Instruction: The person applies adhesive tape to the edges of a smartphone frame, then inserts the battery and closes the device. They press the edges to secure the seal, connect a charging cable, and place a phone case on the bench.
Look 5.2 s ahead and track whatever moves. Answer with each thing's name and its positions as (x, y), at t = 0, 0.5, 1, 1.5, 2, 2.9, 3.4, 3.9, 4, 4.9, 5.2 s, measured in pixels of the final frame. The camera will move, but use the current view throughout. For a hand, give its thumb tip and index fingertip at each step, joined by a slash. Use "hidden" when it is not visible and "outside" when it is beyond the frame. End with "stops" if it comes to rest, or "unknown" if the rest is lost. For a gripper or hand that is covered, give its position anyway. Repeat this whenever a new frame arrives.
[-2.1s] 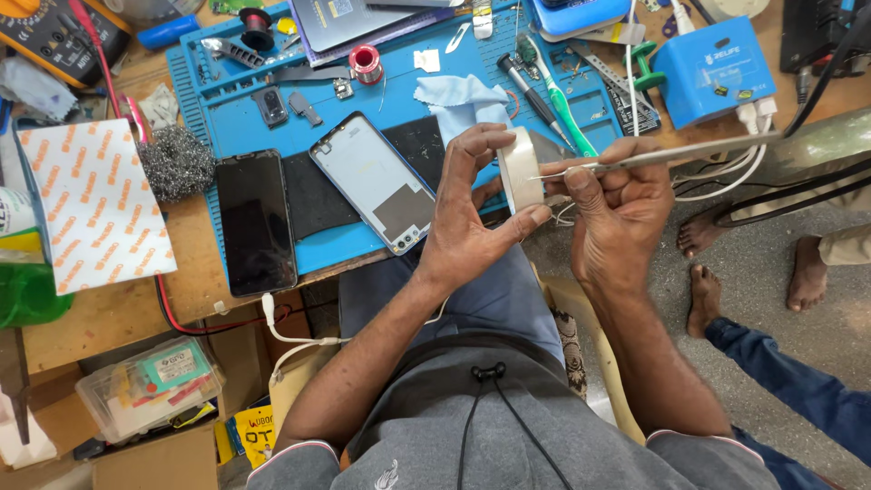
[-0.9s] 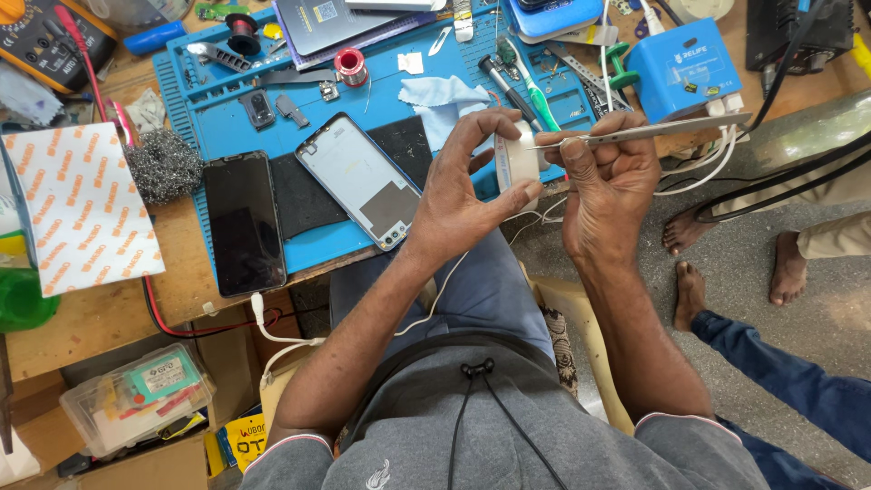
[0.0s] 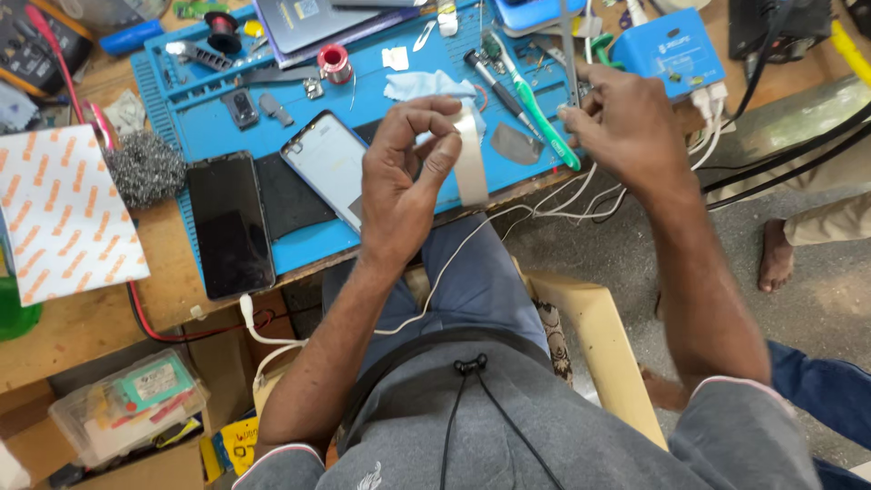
roll of clear adhesive tape: (468, 161) (410, 159) (481, 168) (480, 249) (273, 256) (243, 234) (282, 205) (267, 203) (264, 199) (252, 12) outside
long metal tweezers: (569, 57) (533, 36) stops
light blue cleaning cloth: (429, 90) (429, 90) (429, 90) (429, 90) (419, 102) (462, 91) (467, 96) stops
left hand: (455, 142)/(453, 138) (381, 137)/(382, 139) (473, 141)/(471, 138) (475, 243)/(470, 239) (231, 272)/(230, 271) (204, 249)/(204, 251) (246, 178)/(244, 168) (217, 169)/(223, 171) (209, 162)/(212, 164) outside outside
right hand: (566, 109)/(570, 69) (620, 63)/(623, 45) (604, 97)/(604, 82) (505, 111)/(501, 95) (445, 101)/(448, 80) (481, 84)/(492, 78) (435, 28)/(424, 35) (475, 7)/outside outside outside outside

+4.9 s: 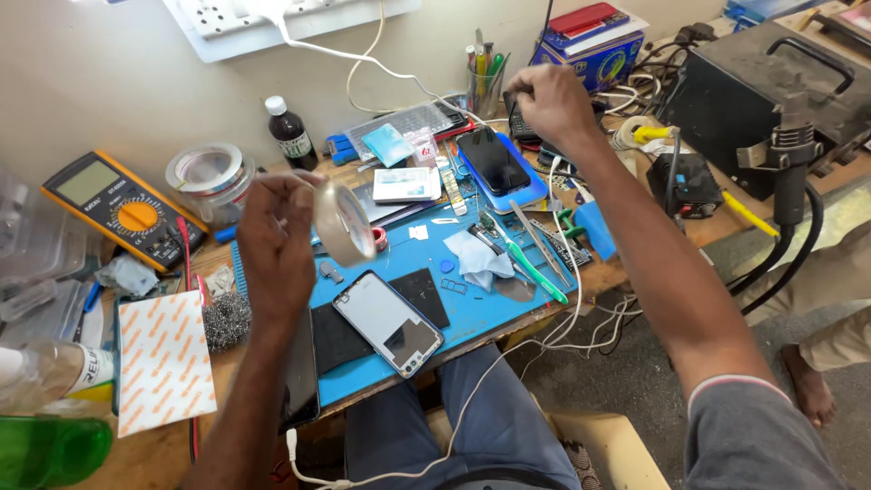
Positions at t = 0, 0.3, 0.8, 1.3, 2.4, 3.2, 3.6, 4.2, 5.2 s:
roll of clear adhesive tape: (344, 222) (337, 207) (331, 211) (338, 225) (388, 267) (404, 258) (423, 256) (433, 255) (437, 256)
light blue cleaning cloth: (478, 259) (478, 259) (478, 259) (478, 259) (482, 269) (476, 271) (494, 274) (516, 275) (493, 247)
left hand: (307, 190)/(308, 193) (303, 177)/(305, 177) (303, 187)/(306, 189) (313, 199)/(308, 202) (367, 241)/(365, 246) (392, 229)/(391, 233) (415, 231)/(413, 228) (427, 235)/(423, 232) (432, 235)/(428, 231)
right hand: (510, 82)/(496, 76) (494, 17)/(475, 13) (457, 22)/(448, 14) (516, 194)/(522, 185) (522, 250)/(499, 238) (480, 262)/(471, 252) (495, 260)/(482, 253) (513, 265)/(510, 255) (463, 219)/(462, 221)

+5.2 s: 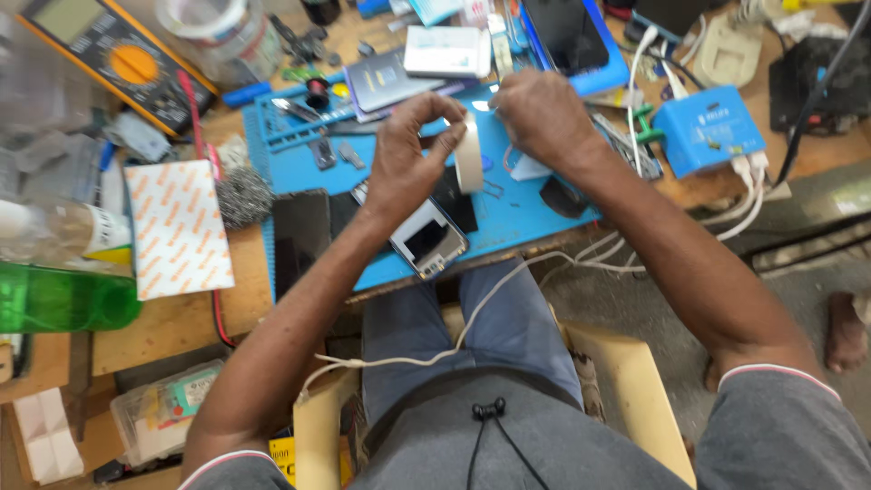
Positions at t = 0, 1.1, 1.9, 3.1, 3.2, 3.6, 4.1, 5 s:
roll of clear adhesive tape: (467, 154) (486, 177) (493, 186) (495, 184) (494, 184) (496, 188) (493, 184) (344, 159)
small scalpel blade: (482, 105) (528, 128) (495, 153) hidden hidden hidden hidden hidden
left hand: (464, 126)/(460, 121) (483, 143)/(479, 139) (484, 154)/(481, 149) (487, 153)/(484, 151) (487, 153)/(484, 150) (489, 156)/(487, 148) (503, 171)/(480, 133) unknown
right hand: (506, 109)/(505, 111) (527, 140)/(538, 127) (500, 165)/(508, 163) (544, 118)/(551, 109) (535, 136)/(540, 121) (503, 154)/(503, 143) (507, 149)/(510, 142) (501, 212)/(510, 160)

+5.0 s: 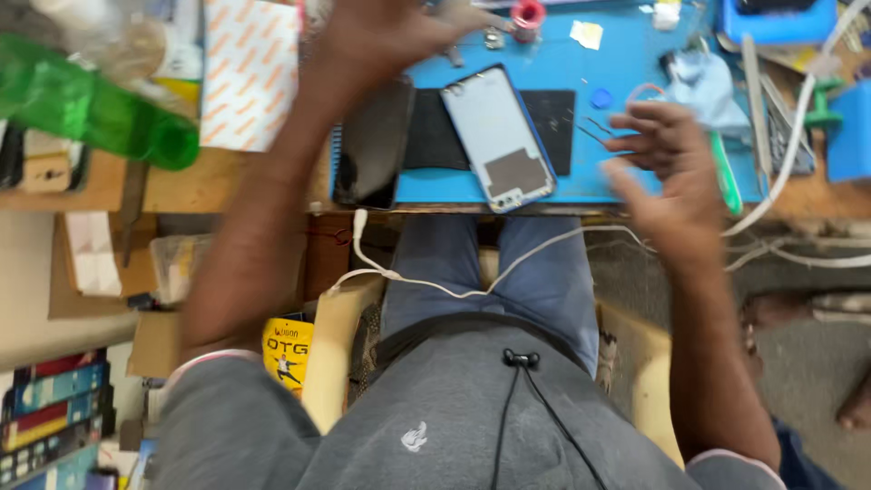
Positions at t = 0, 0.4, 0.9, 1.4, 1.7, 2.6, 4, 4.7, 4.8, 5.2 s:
roll of clear adhesive tape: (438, 55) (372, 25) (347, 37) (347, 37) (347, 37) (347, 37) hidden hidden hidden hidden
blue-edged phone back housing: (497, 139) (497, 139) (517, 125) (558, 130) (555, 131) (575, 170) (522, 212) stops
right hand: (601, 165)/(638, 105) (487, 209)/(583, 118) (561, 208)/(631, 137) (593, 209)/(641, 150) (585, 204)/(621, 150) (552, 251)/(600, 195) (521, 269)/(521, 255) (521, 279)/(528, 246) (536, 271)/(529, 246) (524, 269)/(518, 256)

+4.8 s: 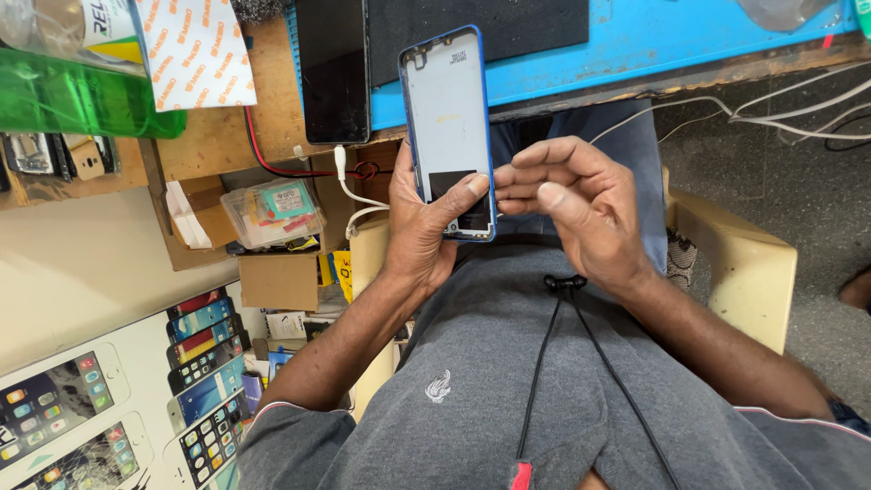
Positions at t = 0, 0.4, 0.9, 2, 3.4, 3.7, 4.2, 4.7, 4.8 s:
blue-edged phone back housing: (446, 133) (447, 133) (451, 136) (453, 140) (461, 151) (456, 144) (450, 134) (457, 121) (458, 120)
left hand: (482, 182)/(448, 127) (481, 183)/(448, 128) (486, 185)/(452, 129) (489, 191)/(455, 131) (496, 201)/(463, 142) (496, 191)/(463, 143) (487, 179)/(456, 136) (494, 202)/(442, 127) (510, 222)/(482, 153)
right hand: (530, 191)/(521, 160) (517, 190)/(511, 173) (515, 189)/(511, 173) (513, 188)/(513, 174) (522, 195)/(526, 162) (519, 206)/(518, 172) (511, 214)/(511, 190) (516, 198)/(516, 176) (518, 197)/(518, 176)

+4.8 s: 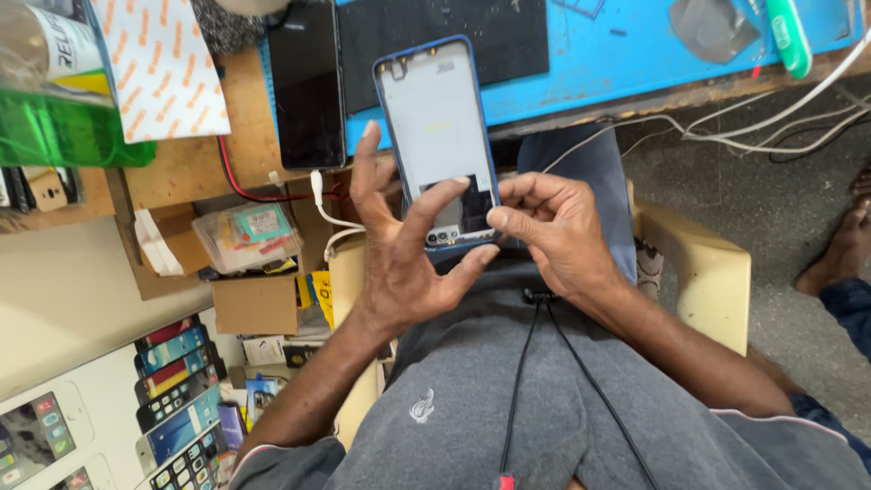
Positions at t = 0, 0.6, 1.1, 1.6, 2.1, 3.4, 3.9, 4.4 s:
blue-edged phone back housing: (437, 144) (449, 126) (455, 117) (455, 118) (458, 121) (456, 122) (462, 122) (468, 118)
left hand: (491, 240)/(462, 176) (464, 248)/(484, 148) (458, 228)/(495, 132) (460, 227)/(496, 132) (455, 231)/(498, 152) (449, 234)/(502, 153) (449, 232)/(505, 149) (459, 229)/(509, 143)
right hand: (497, 215)/(496, 196) (505, 190)/(501, 171) (514, 194)/(518, 164) (511, 196)/(515, 149) (510, 205)/(521, 148) (506, 208)/(514, 144) (524, 147)/(518, 152) (535, 136)/(526, 141)

